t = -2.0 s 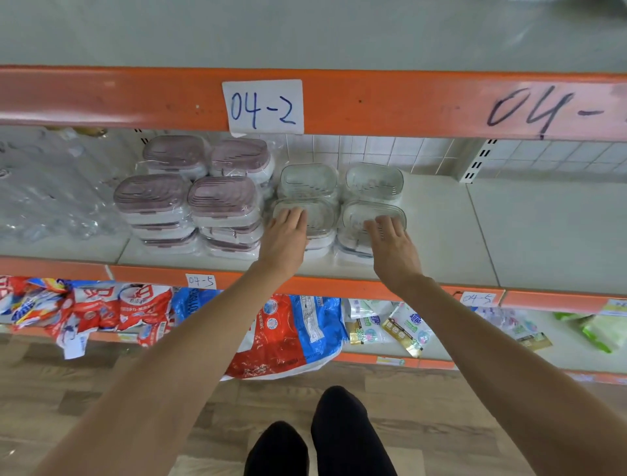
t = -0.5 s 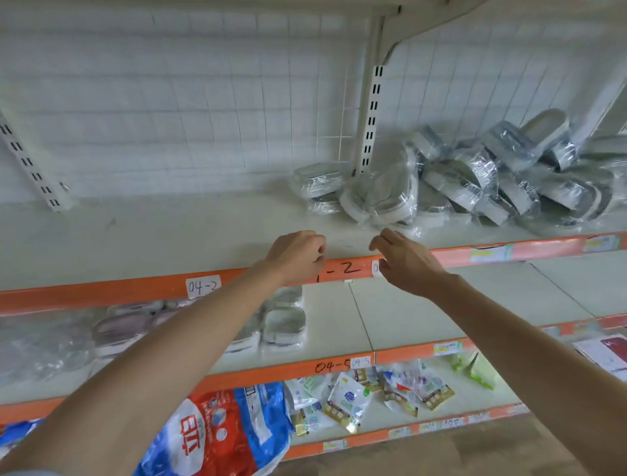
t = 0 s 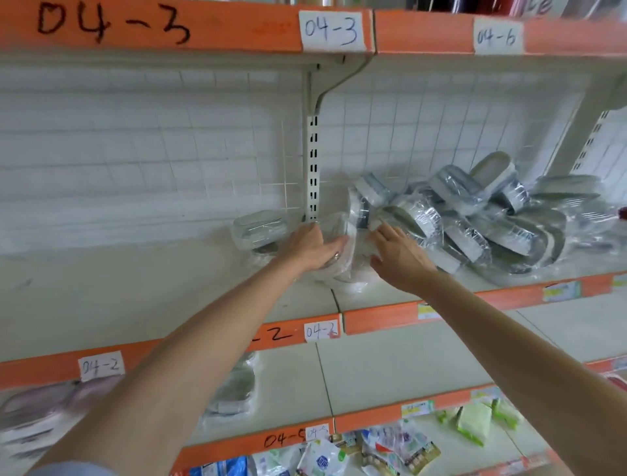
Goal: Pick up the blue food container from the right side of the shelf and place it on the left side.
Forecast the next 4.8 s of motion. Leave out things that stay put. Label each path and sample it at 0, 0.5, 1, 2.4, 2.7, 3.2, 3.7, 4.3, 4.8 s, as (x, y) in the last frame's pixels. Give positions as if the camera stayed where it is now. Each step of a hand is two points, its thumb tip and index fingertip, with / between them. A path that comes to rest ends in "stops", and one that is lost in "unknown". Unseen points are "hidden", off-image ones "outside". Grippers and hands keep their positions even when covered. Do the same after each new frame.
wrapped grey-green lidded container: (338, 247) (312, 257) (235, 296) (117, 447) (124, 450) (173, 378) (178, 366) (169, 364) (169, 364)
wrapped grey-green lidded container: hidden (353, 272) (350, 259) (195, 415) (201, 422) (224, 365) (225, 352) stops
left hand: (349, 236)/(316, 232) (326, 270)/(307, 225) (240, 319)/(250, 258) outside/(145, 398) outside/(145, 406) (170, 387)/(173, 352) (173, 365)/(186, 343) (182, 387)/(183, 374) (116, 439)/(117, 425)
right hand: (373, 254)/(371, 236) (337, 256)/(356, 240) (339, 277)/(372, 245) (228, 447)/(217, 376) (228, 454)/(220, 386) (240, 380)/(236, 350) (240, 357)/(227, 339) (216, 387)/(210, 385) (166, 433)/(159, 421)

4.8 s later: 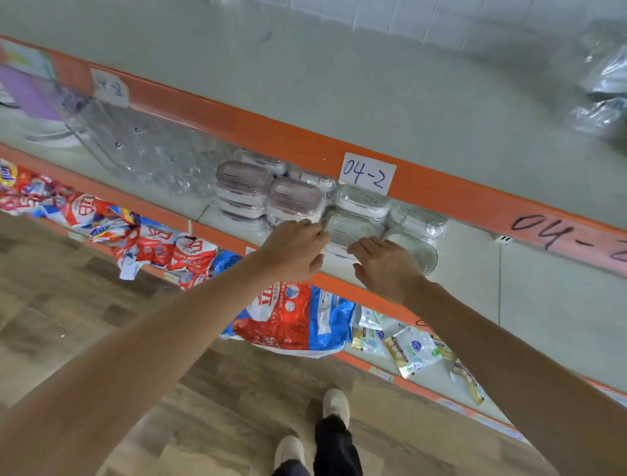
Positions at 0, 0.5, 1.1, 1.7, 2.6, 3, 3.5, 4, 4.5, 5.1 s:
wrapped grey-green lidded container: (605, 67) (605, 67) (605, 67) outside (430, 61) (304, 171) (321, 267) (363, 228) (358, 222) (351, 221)
wrapped grey-green lidded container: outside outside outside outside (552, 109) (396, 220) (394, 299) (419, 252) (408, 241) (415, 246)
left hand: (323, 251)/(321, 237) (395, 215)/(383, 207) outside outside/(611, 28) (442, 124)/(422, 16) (304, 224)/(286, 125) (317, 299)/(322, 229) (361, 255)/(356, 208) (355, 240)/(358, 209) (353, 260)/(359, 236)
right hand: (362, 270)/(358, 256) (442, 246)/(444, 233) outside outside (536, 164)/(594, 47) (407, 273)/(413, 186) (389, 328)/(401, 261) (409, 270)/(430, 235) (404, 256)/(409, 238) (394, 278)/(400, 252)

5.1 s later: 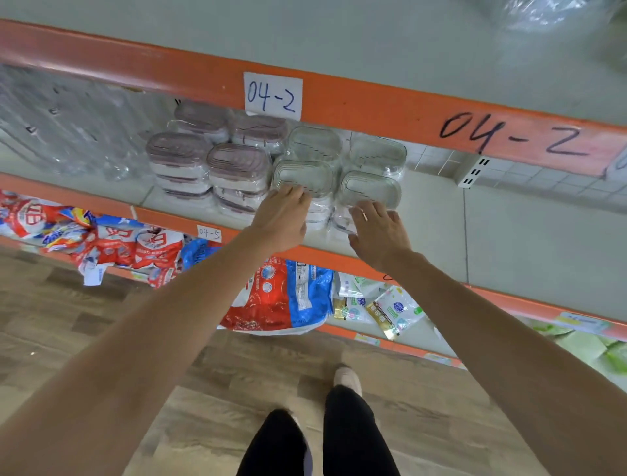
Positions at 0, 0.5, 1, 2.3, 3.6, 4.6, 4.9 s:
wrapped grey-green lidded container: outside outside outside (561, 7) (499, 292) (448, 240) (437, 217)
wrapped grey-green lidded container: outside outside outside outside (572, 313) (504, 254) (496, 231)
left hand: (303, 217)/(307, 192) (338, 210)/(332, 214) (550, 75)/(542, 88) (549, 67)/(524, 2) (477, 323)/(495, 248) (436, 253)/(443, 229) (422, 227)/(432, 210)
right hand: (349, 231)/(353, 204) (425, 237)/(406, 218) outside outside (546, 344)/(566, 271) (495, 266)/(497, 246) (482, 244)/(490, 225)

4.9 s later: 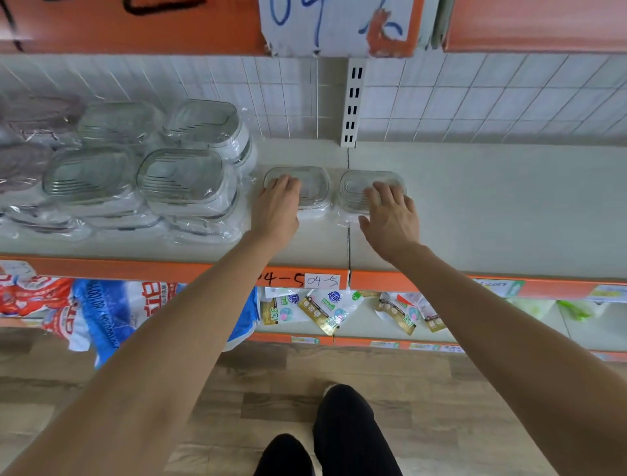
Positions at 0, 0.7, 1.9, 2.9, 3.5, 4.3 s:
wrapped grey-green lidded container: (298, 190) (287, 173) stops
wrapped grey-green lidded container: (370, 193) (368, 176) stops
left hand: (285, 206)/(295, 183) (268, 227)/(283, 220) unknown
right hand: (361, 213)/(367, 187) (356, 235)/(353, 218) unknown

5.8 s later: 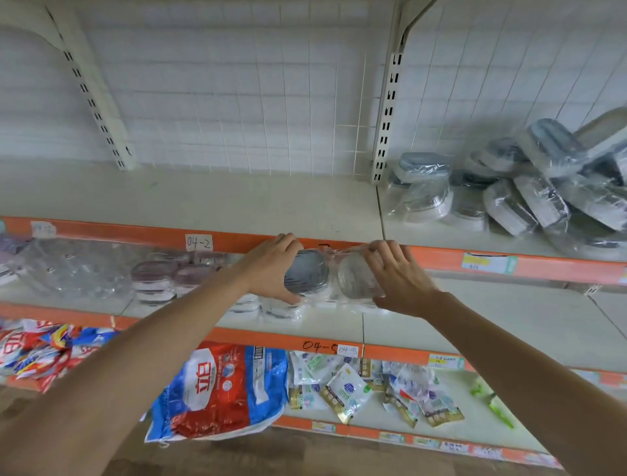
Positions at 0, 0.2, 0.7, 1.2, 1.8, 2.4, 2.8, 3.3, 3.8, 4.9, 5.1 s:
wrapped blue lidded container: (306, 273) (318, 304) (336, 345) (331, 317) (327, 310) stops
wrapped grey-green lidded container: (359, 276) (366, 300) (374, 348) (368, 321) (372, 314) stops
wrapped grey-green lidded container: (423, 200) (423, 200) (423, 200) (423, 200) (423, 200) (423, 200) (423, 200) (425, 203) (347, 212) (319, 207) (316, 219)
wrapped grey-green lidded container: (468, 207) (468, 207) (468, 207) (468, 207) (468, 207) (468, 207) (468, 207) (474, 203) (415, 213) (374, 214) (370, 216)
left hand: (306, 298)/(302, 245) (317, 328)/(314, 276) (334, 362)/(333, 326) (329, 328)/(333, 305) (331, 327)/(332, 320) (359, 285)/(360, 287) (396, 219)/(392, 221) (446, 203)/(421, 193) (355, 220)/(349, 192) (322, 225)/(312, 184) (319, 238)/(312, 196)
right hand: (381, 304)/(371, 258) (392, 331)/(381, 284) (376, 363)/(373, 331) (369, 335)/(364, 315) (370, 335)/(366, 322) (405, 303)/(394, 288) (459, 235)/(446, 220) (462, 217)/(461, 207) (408, 207)/(409, 207) (363, 223)/(380, 202) (359, 230)/(375, 204)

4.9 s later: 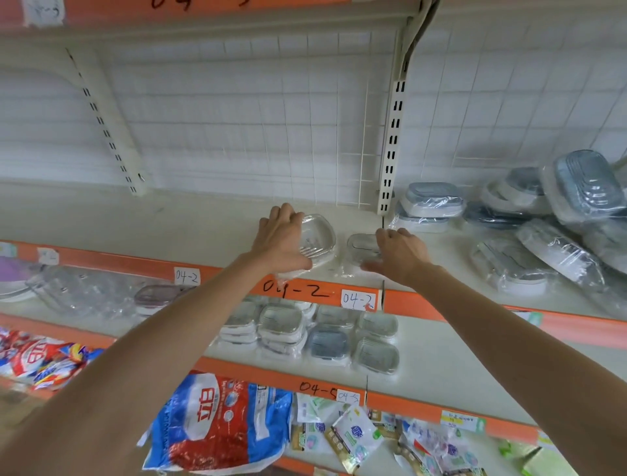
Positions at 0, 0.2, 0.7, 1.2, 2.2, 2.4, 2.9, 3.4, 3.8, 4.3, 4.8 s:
wrapped grey-green lidded container: (308, 243) (304, 257) (300, 285) (314, 353) (349, 321) (347, 314) (337, 312) stops
wrapped grey-green lidded container: (368, 252) (365, 255) (367, 256) (373, 365) (394, 336) (387, 323) (376, 318) stops
left hand: (310, 263)/(302, 218) (306, 278)/(301, 231) (298, 312)/(298, 256) (303, 370)/(322, 315) (339, 330)/(345, 304) (339, 318)/(346, 295) (332, 322)/(336, 311) (317, 360)/(319, 355) (301, 361)/(304, 360) (386, 301)/(385, 305) (469, 239)/(471, 226)
right hand: (358, 262)/(379, 237) (352, 269)/(373, 240) (367, 279)/(378, 228) (387, 394)/(389, 338) (391, 351)/(401, 318) (383, 335)/(394, 306) (375, 325)/(373, 307) (344, 366)/(339, 357) (334, 374)/(328, 360) (428, 319)/(424, 306) (530, 259)/(526, 249)

